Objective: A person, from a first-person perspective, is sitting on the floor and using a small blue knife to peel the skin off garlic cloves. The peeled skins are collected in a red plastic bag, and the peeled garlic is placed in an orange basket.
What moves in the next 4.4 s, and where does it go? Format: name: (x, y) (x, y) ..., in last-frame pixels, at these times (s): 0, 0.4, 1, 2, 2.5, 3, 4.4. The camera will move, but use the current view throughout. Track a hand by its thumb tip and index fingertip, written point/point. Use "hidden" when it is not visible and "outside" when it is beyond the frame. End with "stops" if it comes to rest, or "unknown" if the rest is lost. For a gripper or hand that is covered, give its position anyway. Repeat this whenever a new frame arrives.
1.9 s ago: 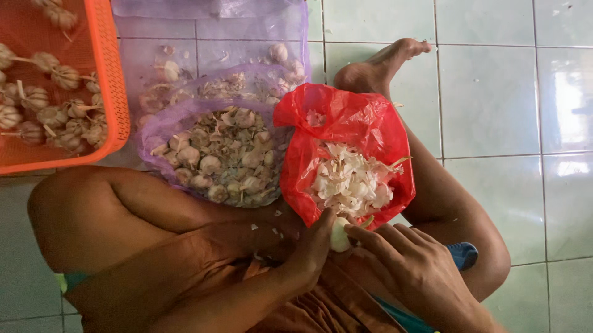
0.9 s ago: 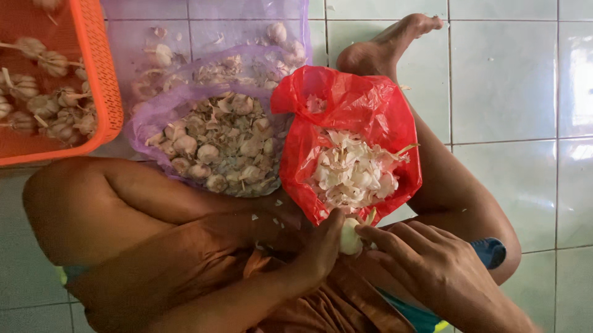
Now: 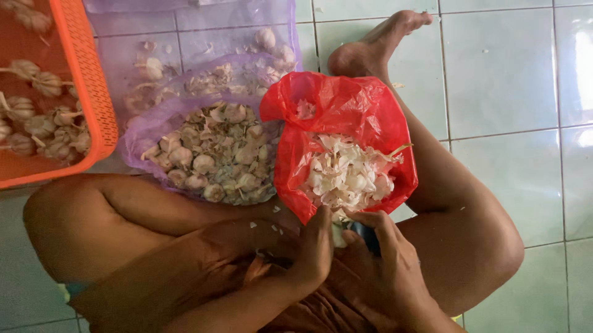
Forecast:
garlic bulb: (339, 232) (337, 226) (336, 223) (334, 215) (328, 211) (324, 211) (324, 228)
small blue knife: (367, 238) (370, 240) (356, 246) (367, 228) (385, 222) (371, 231) (352, 260)
left hand: (331, 220)/(333, 236) (328, 204)/(345, 209) (321, 204)/(343, 222) (322, 201)/(344, 205) (316, 207)/(318, 205) (304, 192)/(335, 197) (317, 201)/(333, 221)
right hand: (349, 239)/(354, 220) (341, 247)/(358, 219) (359, 242)/(348, 237) (344, 210)/(348, 209) (382, 190)/(379, 196) (333, 223)/(334, 212) (339, 266)/(335, 231)

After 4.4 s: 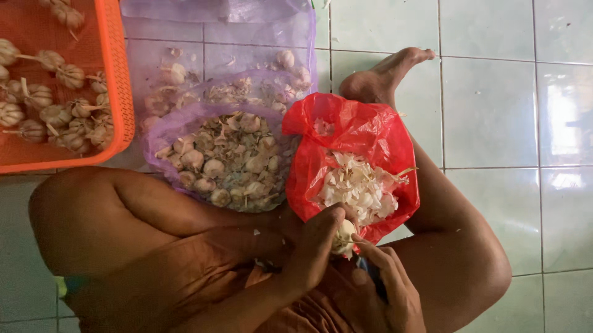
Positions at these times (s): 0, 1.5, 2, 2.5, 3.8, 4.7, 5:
small blue knife: (370, 269) hidden (382, 264) (390, 276) (363, 264) (382, 267) (367, 273)
left hand: (340, 212)/(352, 232) (338, 232)/(345, 215) (345, 216)/(340, 216) (344, 218)/(357, 236) (342, 223)/(354, 243) (345, 229)/(352, 236) (343, 223)/(356, 235)
right hand: (357, 274)/(354, 242) (383, 219)/(377, 221) (340, 259)/(353, 226) (396, 290)/(381, 223) (349, 263)/(357, 247) (344, 258)/(349, 235) (353, 280)/(358, 228)

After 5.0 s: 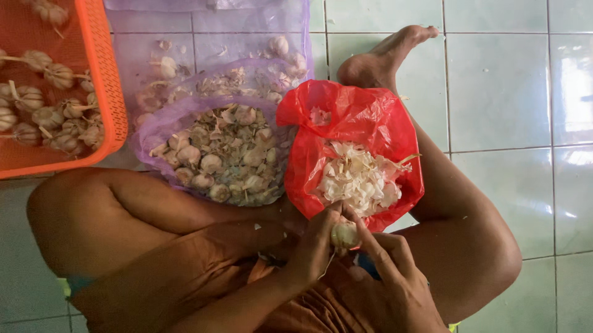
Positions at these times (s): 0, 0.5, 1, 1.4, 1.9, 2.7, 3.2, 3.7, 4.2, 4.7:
garlic bulb: (345, 234) (347, 237) (345, 238) (345, 242) (343, 245) (342, 238) (343, 244) (344, 245) (344, 247) (336, 241)
small blue knife: (367, 264) (395, 266) (378, 273) (409, 251) (384, 258) (375, 271) (376, 275) (399, 247) (389, 262) (380, 266)
left hand: (340, 214)/(354, 225) (336, 215)/(347, 237) (345, 220)/(344, 233) (339, 222)/(342, 234) (338, 223)/(339, 234) (334, 213)/(350, 215) (339, 222)/(350, 235) (337, 221)/(355, 209) (342, 218)/(353, 230) (337, 214)/(357, 224)
right hand: (352, 272)/(356, 219) (363, 254)/(361, 235) (351, 275)/(359, 243) (391, 238)/(390, 226) (351, 261)/(346, 231) (350, 277)/(355, 243) (351, 277)/(364, 240) (373, 232)/(367, 218) (351, 264)/(352, 234) (382, 273)/(359, 219)

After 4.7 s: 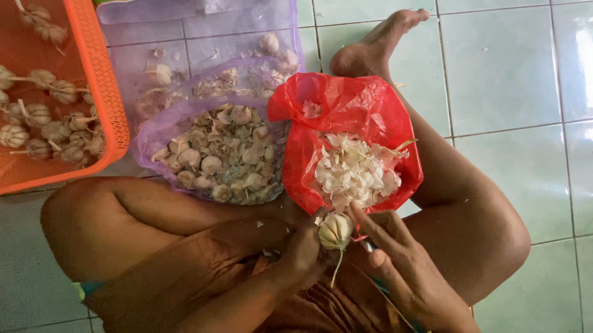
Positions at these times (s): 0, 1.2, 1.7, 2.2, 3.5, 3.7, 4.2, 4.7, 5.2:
garlic bulb: (335, 230) (342, 239) (342, 240) (343, 238) (343, 245) (343, 246) (345, 249) (345, 254) (339, 241)
small blue knife: (372, 250) (390, 268) (407, 262) (395, 268) (394, 270) (388, 275) (413, 251) (393, 244) (376, 250)
left hand: (335, 204)/(355, 213) (348, 257)/(359, 227) (339, 214)/(357, 228) (351, 239)/(346, 238) (341, 219)/(365, 230) (339, 220)/(362, 235) (339, 224)/(366, 242) (348, 226)/(350, 240) (344, 217)/(348, 220)
right hand: (374, 257)/(351, 205) (359, 277)/(363, 243) (361, 271)/(356, 245) (368, 265)/(358, 246) (369, 273)/(364, 234) (361, 279)/(358, 247) (390, 247)/(380, 221) (354, 244)/(355, 247) (356, 236)/(350, 232)

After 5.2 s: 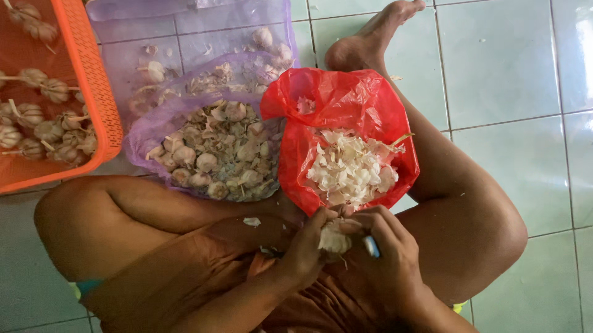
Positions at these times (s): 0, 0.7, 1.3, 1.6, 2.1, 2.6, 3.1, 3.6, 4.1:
small blue knife: (372, 245) (366, 250) (386, 245) (366, 227) (370, 245) (382, 240) (379, 256) (394, 254) (391, 255)
left hand: (339, 213)/(344, 216) (345, 218)/(346, 231) (342, 209)/(349, 226) (342, 218)/(345, 228) (333, 213)/(338, 224) (335, 212)/(334, 230) (333, 214)/(339, 229) (336, 220)/(334, 235) (341, 221)/(336, 237)
right hand: (351, 232)/(344, 228) (334, 248)/(334, 244) (345, 255)/(343, 236) (339, 222)/(345, 223) (341, 250)/(333, 222) (339, 250)/(345, 219) (381, 261)/(362, 202) (355, 269)/(345, 235) (363, 272)/(356, 229)

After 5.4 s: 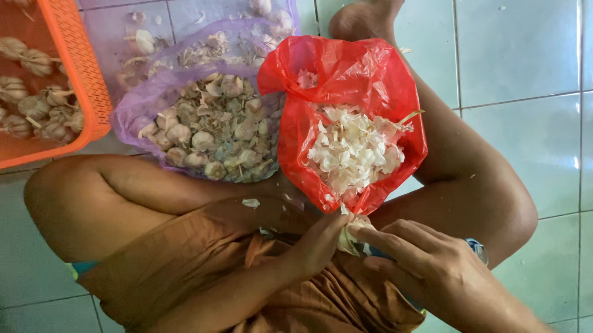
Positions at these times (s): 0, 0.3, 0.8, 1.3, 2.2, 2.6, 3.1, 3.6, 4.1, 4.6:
garlic bulb: (353, 236) (355, 238) (345, 234) (346, 237) (351, 242) (347, 239) (346, 241) (346, 231) (336, 219) (330, 218)
small blue knife: (412, 251) (411, 226) (392, 259) (395, 263) (409, 231) (389, 257) (413, 237) (394, 252) (378, 207) (416, 179)
left hand: (350, 213)/(363, 229) (353, 215)/(353, 243) (343, 213)/(356, 231) (344, 213)/(353, 229) (347, 218)/(351, 237) (342, 225)/(349, 235) (343, 215)/(356, 233) (342, 200)/(345, 225) (331, 195)/(336, 204) (332, 197)/(344, 215)
right hand: (372, 267)/(357, 231) (376, 226)/(364, 203) (373, 264)/(364, 227) (378, 265)/(366, 226) (385, 223)/(369, 199) (371, 268)/(361, 239) (385, 245)/(376, 197) (347, 250)/(358, 223) (346, 204)/(346, 211) (373, 170)/(387, 167)

